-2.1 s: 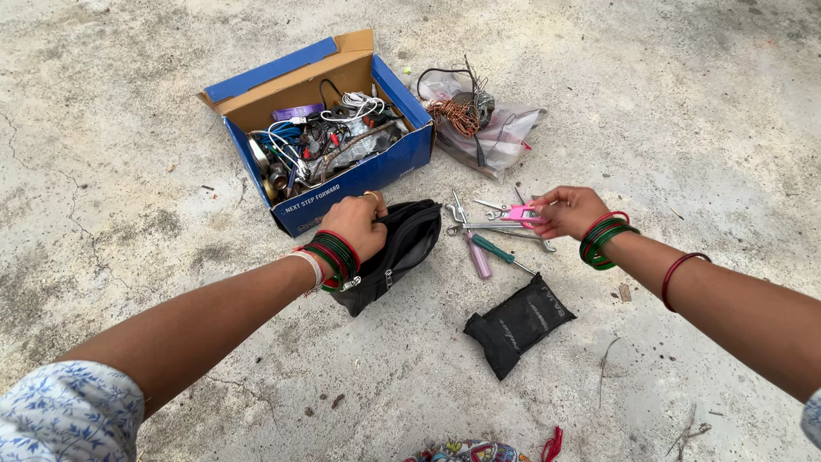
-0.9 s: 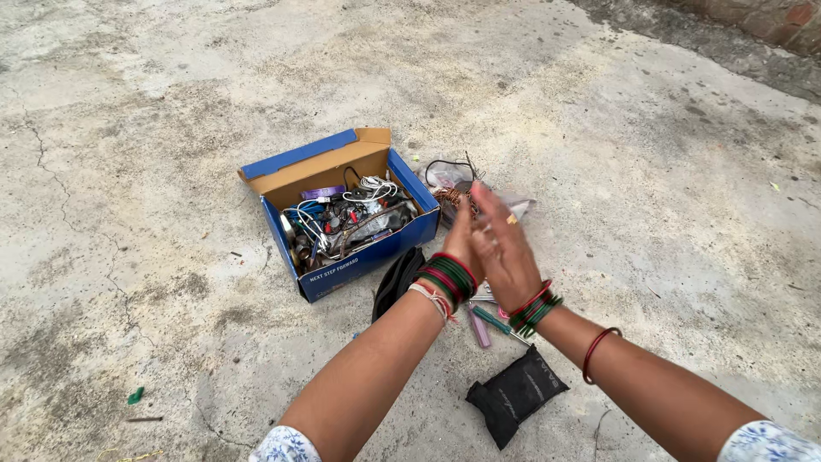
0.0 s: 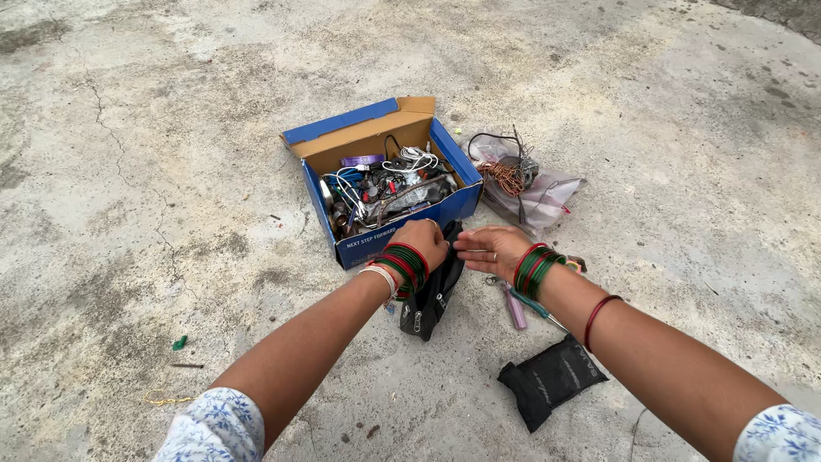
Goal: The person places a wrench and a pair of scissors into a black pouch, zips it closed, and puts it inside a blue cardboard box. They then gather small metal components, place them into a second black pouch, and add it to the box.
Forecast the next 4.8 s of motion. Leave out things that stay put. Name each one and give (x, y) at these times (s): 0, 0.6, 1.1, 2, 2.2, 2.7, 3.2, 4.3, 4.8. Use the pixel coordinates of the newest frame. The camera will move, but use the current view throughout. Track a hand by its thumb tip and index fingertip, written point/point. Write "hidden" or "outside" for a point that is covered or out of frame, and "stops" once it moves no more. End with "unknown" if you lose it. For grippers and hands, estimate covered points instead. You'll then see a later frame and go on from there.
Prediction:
black zippered pouch: (432, 293) (460, 280) (534, 180) (560, 183) (552, 185) (524, 184) (609, 108) (481, 202) (622, 144)
left hand: (446, 246)/(438, 246) (436, 229)/(434, 227) (500, 175)/(512, 194) (492, 198)/(485, 137) (471, 172)/(476, 134) (448, 164)/(458, 137) (485, 126)/(454, 73) (458, 173)/(443, 166) (556, 232)/(516, 114)
right hand: (469, 234)/(464, 237) (486, 284)/(492, 282) (539, 169)/(516, 183) (500, 204)/(491, 171) (514, 187)/(513, 165) (481, 188)/(487, 176) (518, 150)/(518, 128) (548, 168)/(546, 207) (522, 158)/(546, 118)

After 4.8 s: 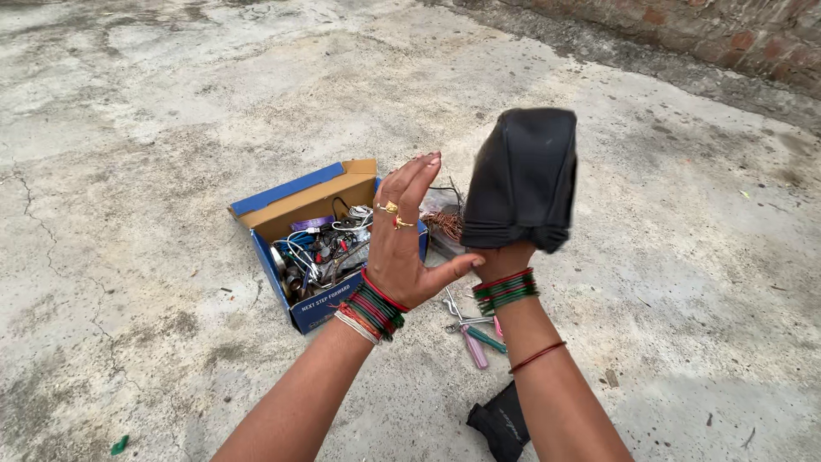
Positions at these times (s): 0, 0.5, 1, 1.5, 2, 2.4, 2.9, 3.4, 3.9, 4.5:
black zippered pouch: (521, 180) (476, 160) (453, 224) (441, 230) (449, 165) (470, 162) (479, 178) (452, 224) (418, 227) (445, 259)
left hand: (487, 262)/(433, 163) (448, 212)/(436, 184) (433, 222)/(422, 221) (415, 202)/(405, 204) (406, 161)/(395, 135) (468, 229)/(470, 170) (429, 222)/(402, 180) (406, 225)/(384, 205) (402, 225)/(387, 198) (428, 227)/(435, 211)
right hand: (454, 200)/(468, 163) (505, 180)/(539, 132) (467, 213)/(513, 152) (491, 196)/(484, 184) (450, 206)/(466, 168) (538, 176)/(495, 149) (509, 166)/(481, 149) (489, 216)/(474, 209) (557, 178)/(569, 149) (438, 229)/(430, 202)

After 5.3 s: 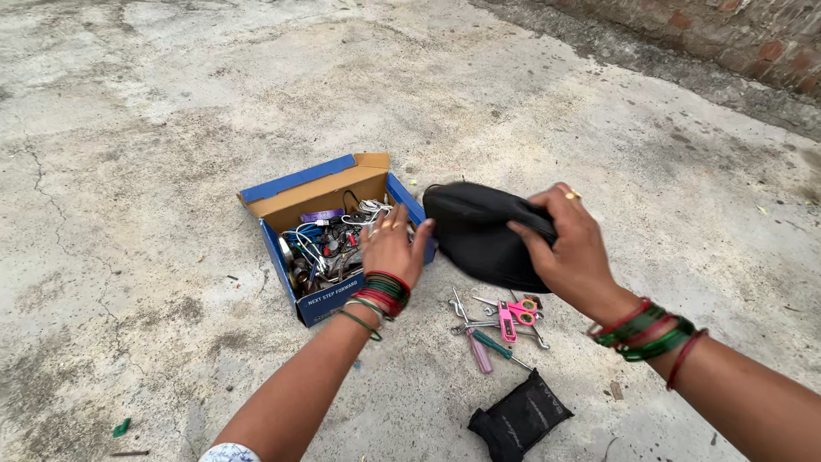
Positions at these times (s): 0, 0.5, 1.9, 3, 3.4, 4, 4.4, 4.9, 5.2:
black zippered pouch: (490, 235) (490, 215) (484, 289) (499, 344) (516, 376) (534, 376) (533, 374) (529, 363) (521, 370)
pink utility cutter: (507, 323) (507, 323) (507, 323) (507, 323) (507, 323) (513, 305) (517, 307) stops
silver ring wrench: (482, 326) (482, 326) (482, 326) (482, 326) (482, 326) (482, 326) (487, 310) (545, 248) (540, 318)
left hand: (434, 222)/(404, 200) (417, 216)/(386, 226) (428, 258)/(447, 266) (493, 326)/(486, 321) (492, 337)/(500, 340) (509, 407)/(518, 358) (511, 403)/(518, 356) (520, 394)/(518, 342) (514, 396)/(515, 344)
right hand: (508, 234)/(521, 216) (534, 240)/(531, 224) (514, 273)/(504, 287) (530, 349)/(522, 336) (549, 415)/(543, 404) (512, 305)/(512, 303) (491, 315)/(493, 307) (567, 230)/(566, 231) (553, 313)/(543, 309)

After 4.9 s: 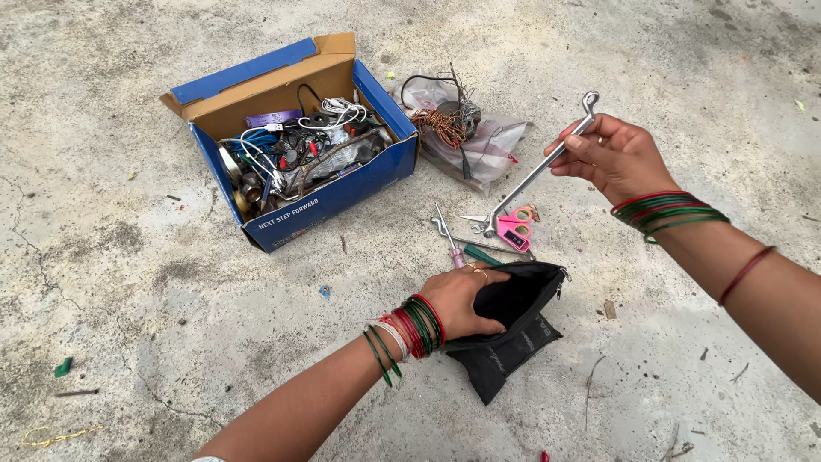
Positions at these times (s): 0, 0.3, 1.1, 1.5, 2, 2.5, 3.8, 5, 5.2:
black zippered pouch: (513, 298) (504, 304) (488, 302) (496, 305) (525, 329) (525, 315) (493, 245) (475, 250) (473, 245)
silver ring wrench: (541, 164) (528, 254) (461, 316) hidden hidden hidden hidden hidden hidden
long silver wrench: (481, 244) (481, 244) (481, 244) (481, 244) (481, 244) (475, 238) (502, 214) (458, 253) (468, 259)
left hand: (500, 332)/(503, 274) (494, 333)/(500, 276) (447, 302)/(489, 268) (453, 292)/(497, 268) (496, 353)/(499, 280) (503, 314)/(500, 263) (451, 243)/(482, 217) (441, 256)/(428, 253) (449, 254)/(438, 256)
right hand: (571, 141)/(570, 142) (544, 246)/(533, 242) (496, 311)/(496, 305) (533, 336)/(539, 315) (525, 299)/(531, 298) (496, 245)/(492, 236) (517, 229)/(511, 223) (495, 256)/(488, 251) (497, 254)/(494, 252)

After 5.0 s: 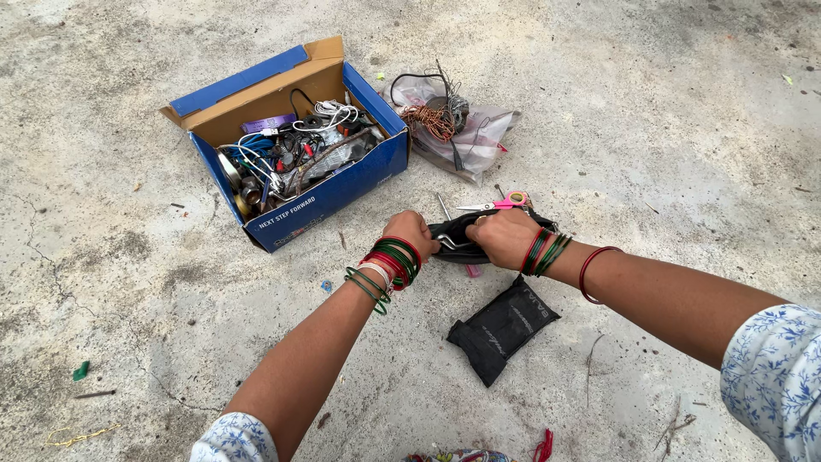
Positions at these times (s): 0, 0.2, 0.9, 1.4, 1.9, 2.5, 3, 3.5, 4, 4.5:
black zippered pouch: (468, 239) (465, 235) (497, 264) (467, 220) (389, 213) (395, 234) (396, 236) (394, 229) stops
long silver wrench: (452, 243) (461, 248) (494, 267) (467, 220) hidden hidden hidden hidden hidden hidden
pink-handled screwdriver: (472, 269) (472, 269) (472, 269) (472, 269) (472, 269) (436, 235) (397, 225) hidden hidden hidden
green-handled screwdriver: (472, 241) (472, 241) (472, 241) (472, 241) (472, 241) (472, 241) (472, 241) (472, 241) (479, 249) (392, 225)
left hand: (436, 247)/(422, 244) (443, 244)/(433, 247) (449, 276)/(448, 256) (454, 258)/(453, 180) (397, 255)/(367, 196) (405, 257)/(379, 194) (404, 253)/(378, 200) (390, 259)/(386, 208) (394, 254)/(389, 205) (365, 203)/(381, 179)
right hand: (487, 244)/(480, 239) (489, 242)/(487, 241) (531, 292)/(544, 260) (494, 212)/(492, 188) (461, 241)/(471, 236) (450, 233)/(453, 247) (412, 229)/(418, 237) (475, 246)/(480, 247) (483, 256)/(490, 246) (415, 240)/(388, 231)

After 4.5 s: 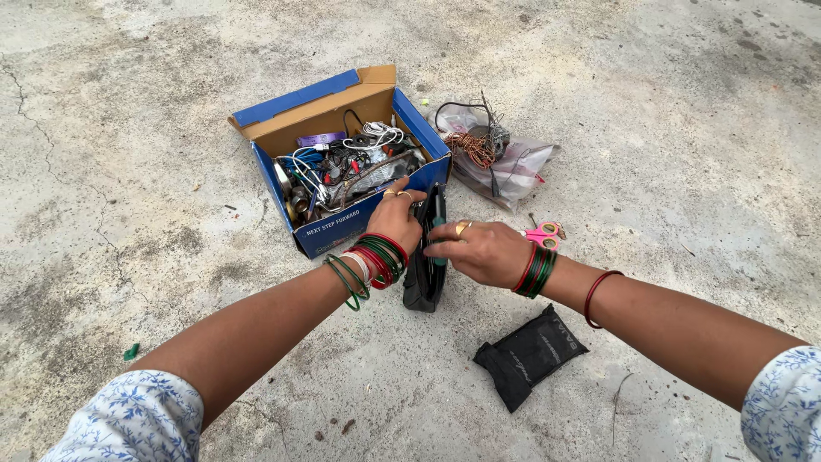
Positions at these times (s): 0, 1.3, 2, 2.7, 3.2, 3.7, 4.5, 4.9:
black zippered pouch: (427, 250) (424, 252) (427, 253) (429, 231) (429, 231) (429, 231) (430, 258) (427, 255)
pink scissors: (541, 236) (541, 236) (541, 236) (541, 236) (525, 234) (533, 232) (476, 242) (467, 244)
green-handled screwdriver: (439, 244) (443, 262) (432, 259) hidden hidden hidden hidden hidden
left hand: (406, 220)/(422, 199) (401, 251)/(422, 229) (388, 245)/(401, 239) (492, 226)/(491, 227) (483, 240)/(484, 235) (486, 232)/(489, 231) (445, 240)/(423, 240) (442, 239)/(433, 240)
right hand: (455, 259)/(430, 249) (461, 283)/(438, 275) (476, 260)/(456, 254) (550, 232)/(534, 221) (560, 244)/(543, 243) (535, 249)/(548, 236) (474, 252)/(475, 241) (462, 239)/(460, 242)

